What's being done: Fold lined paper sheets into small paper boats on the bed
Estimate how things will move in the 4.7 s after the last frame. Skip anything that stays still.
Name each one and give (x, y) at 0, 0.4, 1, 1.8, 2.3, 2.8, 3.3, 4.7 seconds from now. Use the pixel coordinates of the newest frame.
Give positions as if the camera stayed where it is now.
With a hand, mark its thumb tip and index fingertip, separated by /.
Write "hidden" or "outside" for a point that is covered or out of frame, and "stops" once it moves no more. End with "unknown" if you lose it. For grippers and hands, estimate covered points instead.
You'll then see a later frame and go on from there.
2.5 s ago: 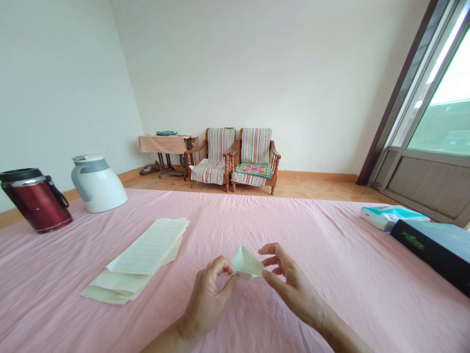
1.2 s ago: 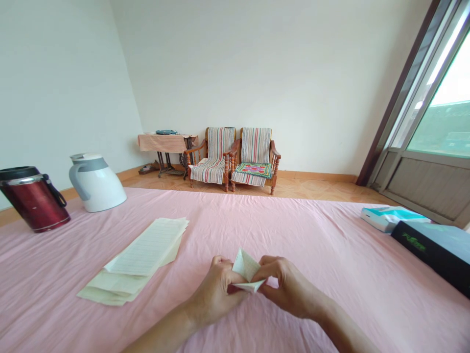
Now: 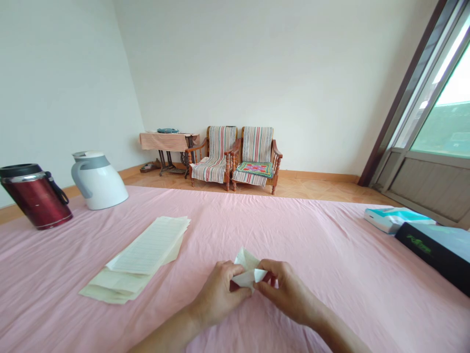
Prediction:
small folded lined paper: (248, 271) (249, 269) (255, 281) (258, 281) stops
left hand: (252, 288)/(247, 294) (246, 280)/(246, 251) (246, 289)/(251, 268) (250, 299)/(261, 290) (250, 300)/(262, 287) (254, 294)/(265, 293) (250, 297)/(262, 291) (253, 294)/(269, 288)
right hand: (260, 284)/(257, 290) (256, 276)/(259, 279) (262, 273)/(268, 279) (266, 268)/(270, 274) (265, 269)/(261, 270) (261, 264)/(254, 262) (265, 265)/(256, 264) (270, 272)/(264, 259)

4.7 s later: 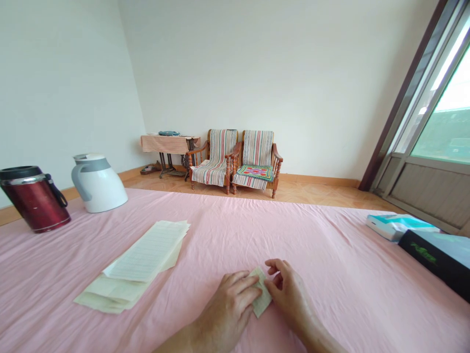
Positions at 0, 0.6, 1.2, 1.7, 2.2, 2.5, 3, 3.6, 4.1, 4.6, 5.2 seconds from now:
left hand: (254, 305)/(270, 298) (255, 309)/(270, 288) (257, 309)/(274, 284) (263, 312)/(274, 289) (251, 310)/(269, 290) (251, 309)/(270, 290) (250, 313)/(269, 294) (248, 314)/(262, 284) (252, 279)/(259, 273) (251, 284)/(260, 272) (247, 291)/(253, 288)
right hand: (271, 281)/(264, 267) (273, 282)/(265, 274) (269, 280)/(261, 275) (270, 318)/(265, 286) (274, 335)/(269, 300) outside/(253, 312) (271, 345)/(260, 330) (269, 328)/(267, 295) (276, 278)/(269, 268) (273, 288)/(262, 281) (282, 297)/(275, 297)

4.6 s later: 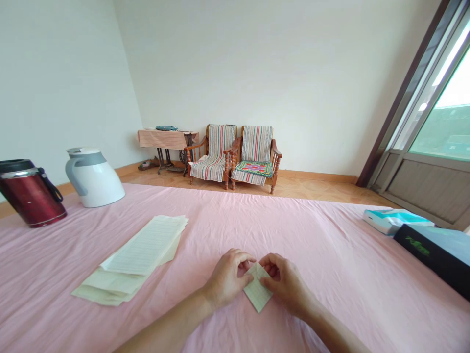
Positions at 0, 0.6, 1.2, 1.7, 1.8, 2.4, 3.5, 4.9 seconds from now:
left hand: (249, 276)/(258, 265) (245, 283)/(251, 280) (249, 281)/(250, 292) (252, 291)/(251, 298) (252, 292)/(251, 297) (252, 288)/(255, 292) (250, 307)/(256, 304) (247, 311)/(261, 305)
right hand: (270, 280)/(260, 274) (279, 289)/(273, 289) (275, 287)/(271, 299) (275, 288)/(269, 296) (274, 289)/(267, 296) (270, 294)/(268, 305) (281, 300)/(271, 309) (278, 305)/(275, 282)

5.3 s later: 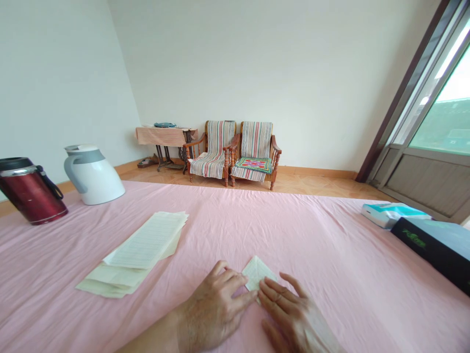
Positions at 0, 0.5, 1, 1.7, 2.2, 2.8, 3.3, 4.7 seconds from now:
small folded lined paper: (258, 276) (260, 280) (258, 280) (264, 300) (261, 294) (261, 287) stops
left hand: (247, 307)/(259, 298) (242, 312)/(257, 303) (240, 305)/(253, 293) (251, 302)/(247, 311) (252, 305)/(249, 319) (244, 290)/(248, 298) (241, 291)/(251, 283) (252, 284)/(261, 291)
right hand: (267, 311)/(256, 294) (278, 285)/(273, 274) (273, 279)/(269, 279) (277, 300)/(270, 306) (274, 295)/(266, 301) (278, 285)/(282, 299) (274, 281)/(280, 296) (276, 282)/(279, 293)

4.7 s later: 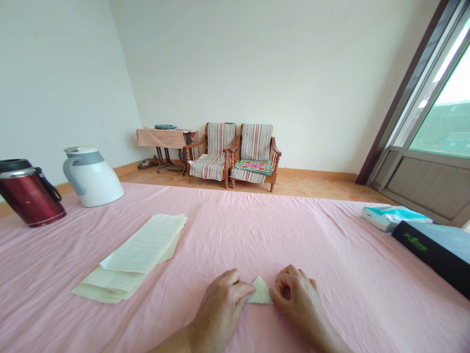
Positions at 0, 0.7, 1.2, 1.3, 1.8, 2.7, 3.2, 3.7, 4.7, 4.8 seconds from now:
small folded lined paper: (261, 292) (261, 292) (264, 293) (263, 292) (258, 292) (261, 294) (255, 294) (261, 294) (253, 276) (255, 276)
left hand: (250, 290)/(260, 297) (253, 295)/(256, 306) (255, 301)/(257, 311) (255, 300)/(256, 310) (249, 316)/(258, 311) (241, 318)/(254, 308) (240, 318)/(252, 308) (239, 315)/(251, 310) (237, 295)/(246, 289) (239, 294)/(248, 283)
right hand: (276, 287)/(278, 299) (277, 289)/(279, 301) (280, 287)/(276, 292) (279, 292)/(268, 292) (260, 336)/(256, 298) (285, 320)/(283, 296) (260, 339)/(257, 297) (291, 307)/(286, 294) (265, 275)/(270, 295) (263, 275)/(273, 299)

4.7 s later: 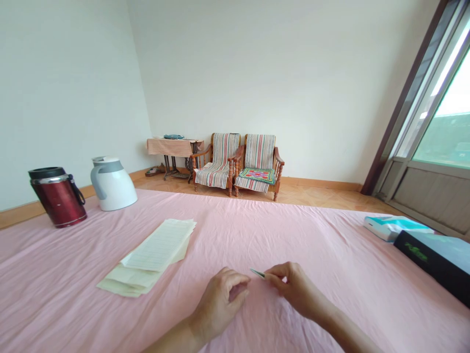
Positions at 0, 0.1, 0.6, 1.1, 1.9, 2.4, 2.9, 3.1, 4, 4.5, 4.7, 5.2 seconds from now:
small folded lined paper: (259, 275) (261, 275) (249, 261) (249, 267) (251, 278) stops
left hand: (245, 292)/(253, 287) (246, 291)/(255, 281) (254, 268)/(253, 257) (239, 274)/(251, 255) (245, 280)/(248, 287) (245, 284)/(249, 288) (241, 291)/(249, 291) (242, 291)/(251, 292) (235, 296)/(251, 294) (233, 301)/(248, 297) (231, 302)/(247, 293) (234, 298)/(248, 289)
right hand: (270, 274)/(275, 292) (268, 274)/(277, 296) (253, 268)/(245, 266) (256, 265)/(253, 265) (264, 281)/(254, 285) (262, 285)/(250, 285) (265, 286)/(250, 284) (266, 290)/(252, 285) (262, 302)/(253, 294) (259, 306)/(245, 296) (259, 307)/(246, 301) (259, 309)/(242, 295)

